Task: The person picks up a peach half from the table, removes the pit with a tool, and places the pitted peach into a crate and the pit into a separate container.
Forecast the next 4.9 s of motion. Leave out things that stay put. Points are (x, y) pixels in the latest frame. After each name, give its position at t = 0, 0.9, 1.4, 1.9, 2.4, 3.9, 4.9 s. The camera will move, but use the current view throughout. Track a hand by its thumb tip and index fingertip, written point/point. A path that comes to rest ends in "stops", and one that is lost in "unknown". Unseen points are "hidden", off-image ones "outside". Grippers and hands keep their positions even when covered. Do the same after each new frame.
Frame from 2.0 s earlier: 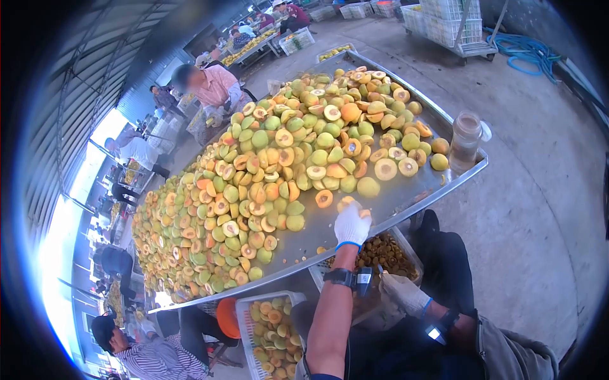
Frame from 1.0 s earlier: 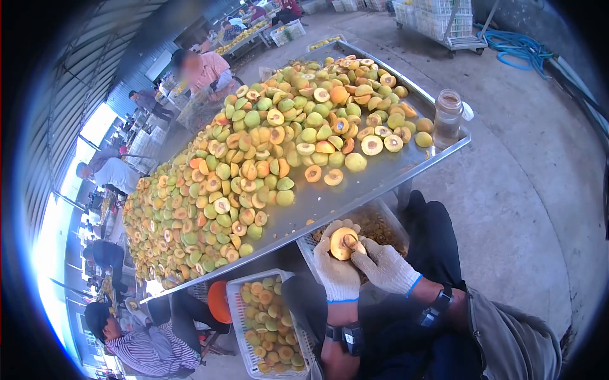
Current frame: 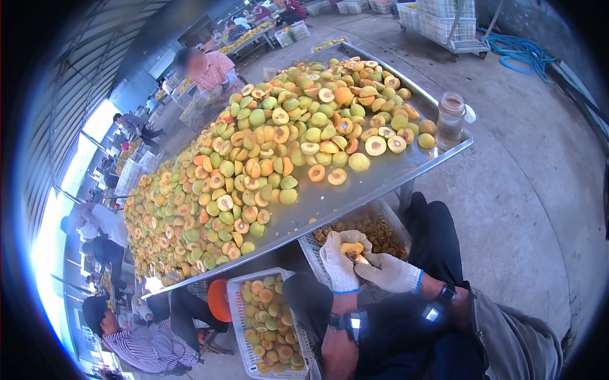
metal pitting tool: (360, 258) (366, 238) (368, 241) (372, 238) (367, 241) (356, 254) (354, 265)
orange peach half: (351, 249) (322, 252) hidden hidden hidden hidden hidden
orange peach half: (337, 176) (337, 176) (337, 176) (337, 176) (347, 185) (344, 248) (344, 256)
left hand: (330, 233)/(356, 240) (298, 245)/(314, 239) (235, 343)/(237, 343) (322, 187)/(315, 187) (345, 176)/(339, 175) (322, 236)/(344, 231) (326, 244)/(347, 248)
right hand: (356, 266)/(360, 275) (368, 240)/(372, 261) (370, 240)/(372, 257) (373, 241)/(373, 258) (370, 247)/(369, 260) (356, 262)/(357, 259) (353, 274)/(356, 271)

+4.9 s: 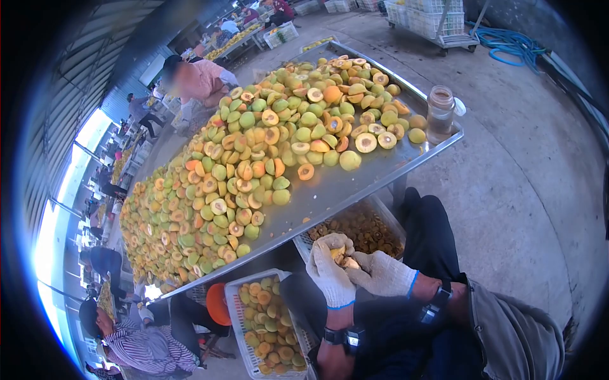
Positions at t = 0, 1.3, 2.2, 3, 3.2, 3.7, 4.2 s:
metal pitting tool: (348, 262) (357, 255) (349, 260) (352, 242) (358, 241) (355, 242) (346, 234)
orange peach half: (338, 254) (338, 255) (287, 282) hidden hidden hidden hidden
yellow-green peach half: (282, 197) (282, 197) (282, 197) (282, 197) (282, 197) (278, 197) (317, 226)
left hand: (319, 242)/(340, 246) (315, 244)/(337, 240) (274, 278)/(278, 272) (250, 256)/(246, 251) (281, 199)/(272, 194) (289, 199)/(279, 195) (300, 227)/(311, 212)
right hand: (348, 271)/(351, 269) (362, 255)/(371, 274) (344, 271)/(346, 272) (350, 253)/(353, 258) (354, 250)/(357, 254) (354, 251)/(359, 253) (349, 244)/(353, 246)

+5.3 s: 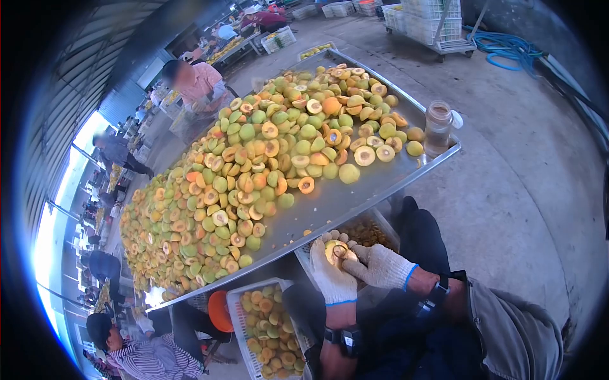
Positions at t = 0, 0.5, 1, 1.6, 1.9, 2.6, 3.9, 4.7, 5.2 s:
metal pitting tool: (346, 254) (347, 259) (350, 263) (347, 272) (353, 255) (355, 259) (355, 256) (355, 242) (348, 245)
green peach half: (285, 200) (285, 200) (285, 200) (285, 200) (285, 200) (285, 200) (293, 208) (338, 253) (329, 256)
left hand: (316, 243)/(328, 235) (320, 242)/(334, 238) (321, 239)/(350, 242) (321, 240)/(350, 249) (303, 247)/(322, 237) (254, 360)/(258, 358) (293, 203)/(292, 205) (334, 265)/(329, 243) (320, 253)/(324, 242)
right hand: (345, 261)/(351, 250) (346, 267)/(352, 272) (350, 268)/(365, 287) (350, 275)/(366, 287) (357, 252)/(365, 272) (358, 252)/(359, 269) (354, 262)/(358, 271) (346, 253)/(344, 250) (345, 259)/(354, 253)

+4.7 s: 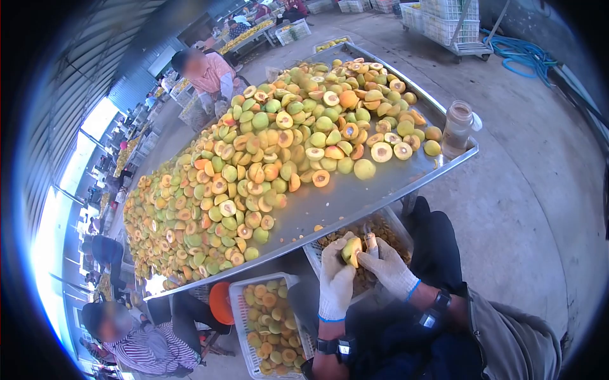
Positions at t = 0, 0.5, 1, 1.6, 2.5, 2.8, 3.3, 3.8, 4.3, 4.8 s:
metal pitting tool: (370, 241) (363, 244) (356, 259) (359, 264) (360, 273) (360, 277) (363, 278) (364, 276) (368, 270) (370, 267)
green peach half: (352, 252) (342, 254) (344, 255) (349, 257) (352, 266) (353, 268) (359, 271) (362, 268) (360, 260) (358, 254)
left hand: (348, 264)/(344, 240) (333, 251)/(338, 239) (322, 247)/(337, 239) (326, 242)/(345, 242) (323, 249)/(353, 252) (325, 250)/(359, 262) (344, 251)/(369, 266) (344, 246)/(371, 258) (340, 242)/(368, 249) (337, 240)/(358, 243)
right hand: (361, 252)/(358, 249) (360, 259)/(369, 253) (355, 268)/(360, 262) (357, 272)/(360, 260) (359, 279)/(368, 300) (356, 283)/(372, 298) (361, 284)/(376, 299) (368, 278)/(381, 299) (367, 274)/(371, 290) (368, 270)/(374, 271)

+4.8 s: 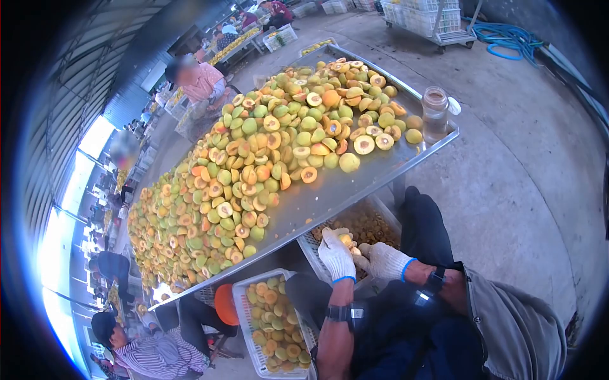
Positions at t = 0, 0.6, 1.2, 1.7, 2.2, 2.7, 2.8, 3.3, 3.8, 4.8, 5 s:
metal pitting tool: (357, 253) (350, 236) (347, 251) (335, 253) (349, 255) (354, 243) (356, 241) (364, 232) (351, 223) (346, 231) (344, 235)
green peach half: (345, 241) (272, 277) hidden hidden hidden hidden hidden hidden hidden hidden hidden
large yellow peach half: (349, 162) (349, 162) (349, 162) (349, 162) (349, 162) (349, 162) (349, 162) (342, 169) (333, 218) (336, 227) (336, 227)
left hand: (323, 229)/(344, 231) (256, 278)/(264, 266) (261, 356)/(257, 358) (274, 301)/(266, 295) (340, 248)/(339, 243) (345, 179)/(338, 172) (352, 162)/(342, 157) (348, 164)/(344, 162) (314, 208)/(331, 199) (314, 217)/(331, 211) (313, 218)/(332, 214)
right hand: (354, 255)/(362, 257) (351, 248)/(354, 256) (349, 255)/(356, 268) (337, 262)/(345, 263) (346, 259)/(352, 257) (354, 249)/(364, 249) (353, 251)/(364, 250) (363, 237)/(369, 239) (355, 231)/(356, 232) (347, 236)/(353, 227) (346, 241)/(354, 232)

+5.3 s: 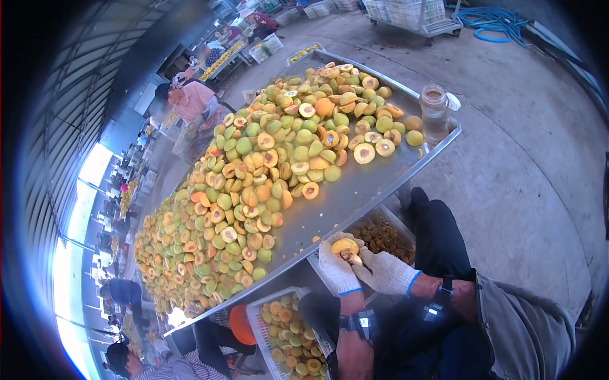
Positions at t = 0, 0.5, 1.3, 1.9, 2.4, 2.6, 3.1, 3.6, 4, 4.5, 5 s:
metal pitting tool: (353, 258) (355, 263) (383, 234) (372, 259) (359, 268) (354, 273) (362, 267) (359, 268) (352, 272) (353, 274) (349, 280)
large yellow peach half: (344, 248) (352, 252) (295, 274) hidden hidden hidden hidden hidden hidden hidden hidden
left hand: (322, 242)/(342, 236) (330, 246)/(353, 240) (280, 281)/(282, 268) (277, 375)/(271, 379) (285, 376)/(281, 377) (288, 375)/(283, 376) (286, 371)/(280, 369) (286, 370)/(282, 372) (287, 370)/(286, 368) (310, 367)/(305, 366) (302, 367)/(292, 364)
right hand: (354, 267)/(363, 258) (357, 266)/(371, 285) (387, 231)/(386, 247) (374, 257)/(376, 268) (362, 268)/(366, 278) (355, 273)/(360, 284) (362, 267)/(367, 277) (359, 267)/(364, 278) (352, 272)/(357, 281) (352, 274)/(357, 283) (350, 280)/(355, 288)

